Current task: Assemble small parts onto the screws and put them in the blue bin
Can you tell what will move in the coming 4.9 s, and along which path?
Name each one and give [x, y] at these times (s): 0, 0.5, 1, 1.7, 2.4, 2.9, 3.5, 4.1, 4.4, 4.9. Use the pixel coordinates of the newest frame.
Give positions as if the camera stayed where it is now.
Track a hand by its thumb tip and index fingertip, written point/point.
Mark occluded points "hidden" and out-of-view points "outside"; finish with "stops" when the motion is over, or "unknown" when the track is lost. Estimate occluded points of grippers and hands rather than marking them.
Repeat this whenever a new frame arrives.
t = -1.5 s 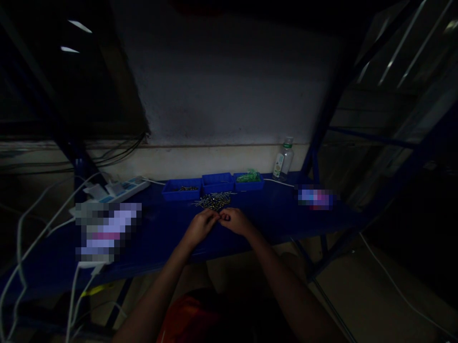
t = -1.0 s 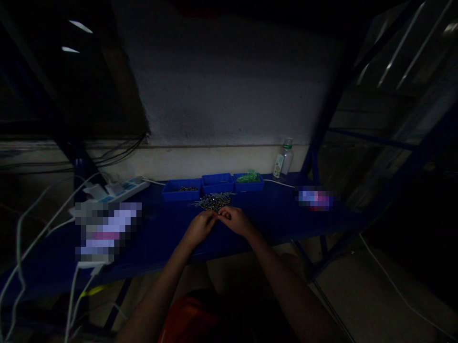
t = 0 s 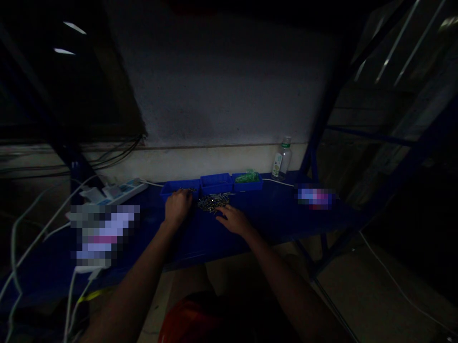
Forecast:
small metal screw: hidden [216, 215] [216, 216] [216, 217] [217, 217] [216, 216] [217, 215] [217, 216] [187, 192] hidden
left hand: [192, 196]/[192, 196] [216, 219]/[218, 219] [216, 218]/[220, 218] [216, 219]/[219, 219] [216, 220]/[219, 221] [216, 219]/[218, 219] [217, 218]/[219, 220] [215, 220]/[217, 222] [192, 194]/[193, 195] [207, 213]/[209, 210]
right hand: [218, 218]/[216, 209] [221, 217]/[219, 215] [218, 217]/[217, 215] [217, 219]/[217, 216] [220, 222]/[219, 222] [219, 217]/[219, 215] stops

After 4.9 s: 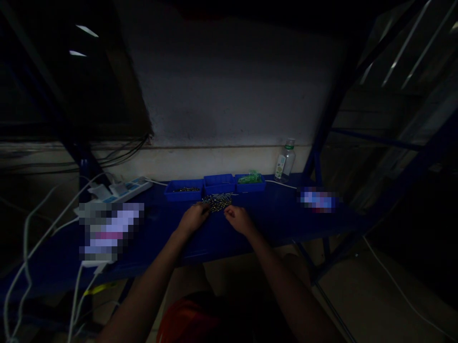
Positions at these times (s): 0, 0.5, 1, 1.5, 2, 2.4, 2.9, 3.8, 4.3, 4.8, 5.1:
small metal screw: [208, 207] [218, 214] stops
left hand: [210, 212]/[212, 210] [220, 216]/[221, 215] [221, 218]/[222, 218] [220, 220]/[221, 224] [221, 218]/[221, 221] [219, 217]/[221, 219] [218, 216]/[220, 219] [221, 217]/[222, 219] [218, 215]/[220, 217] [219, 215]/[220, 217] [222, 218]/[223, 220]

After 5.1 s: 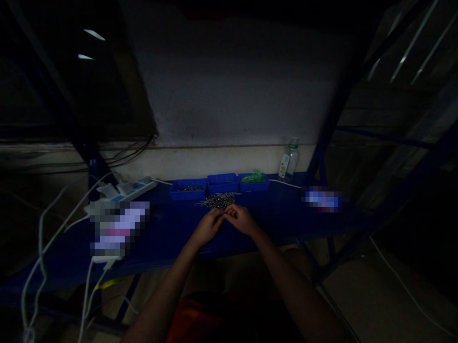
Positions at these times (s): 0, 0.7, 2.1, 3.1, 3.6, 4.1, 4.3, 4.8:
left hand: [225, 217]/[227, 219] [223, 214]/[225, 216] [213, 208]/[214, 210] [220, 210]/[221, 210] [223, 213]/[223, 215] stops

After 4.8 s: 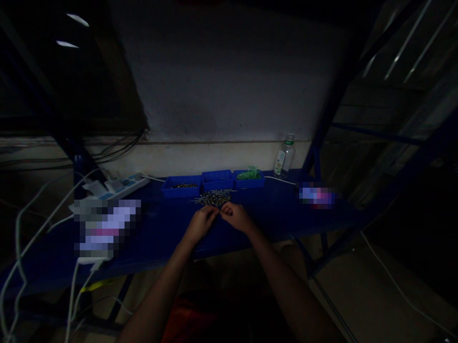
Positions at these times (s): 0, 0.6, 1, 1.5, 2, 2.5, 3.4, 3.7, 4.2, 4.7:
small metal screw: [219, 211] [217, 212] [219, 210] [218, 210] [218, 210] [218, 211] [217, 211] [187, 187] hidden hidden
left hand: [218, 213]/[221, 214] [218, 215]/[221, 216] [218, 212]/[221, 213] [218, 212]/[220, 213] [218, 212]/[220, 213] [217, 212]/[219, 213] [217, 214]/[218, 214] [187, 187]/[188, 187] [209, 205]/[208, 205] [215, 205]/[218, 204]

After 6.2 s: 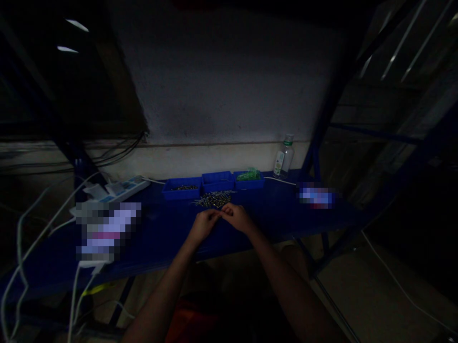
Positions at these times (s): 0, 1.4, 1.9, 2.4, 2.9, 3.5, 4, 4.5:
small metal screw: [219, 212] [221, 211] [219, 213] [220, 212] [219, 212] [211, 208] [193, 192] hidden
left hand: [221, 214]/[224, 214] [219, 213]/[222, 214] [218, 213]/[220, 213] [221, 214]/[223, 214] [218, 216]/[220, 215] [211, 208]/[212, 208] [196, 194]/[196, 190] [216, 212]/[217, 212]
right hand: [221, 214]/[221, 212] [223, 212]/[222, 213] [222, 215]/[222, 216] [223, 213]/[223, 211] [223, 213]/[222, 211] [223, 213]/[221, 211] [226, 209]/[226, 202] [224, 208]/[223, 204]

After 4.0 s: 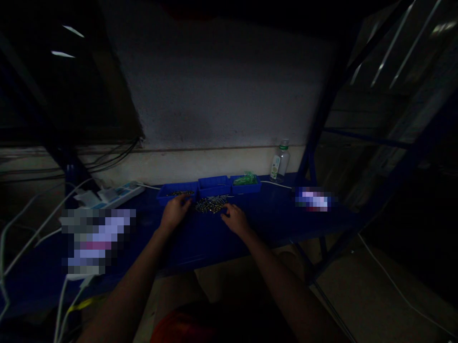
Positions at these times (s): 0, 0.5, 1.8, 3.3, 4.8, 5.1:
left hand: [193, 200]/[193, 196] [213, 218]/[215, 218] [216, 218]/[218, 219] [214, 219]/[216, 218] [201, 205]/[202, 203] [212, 221]/[216, 219]
right hand: [224, 214]/[224, 207] [221, 213]/[221, 209] [218, 215]/[219, 215] [219, 217]/[218, 216] [226, 211]/[224, 210] [223, 213]/[222, 207]

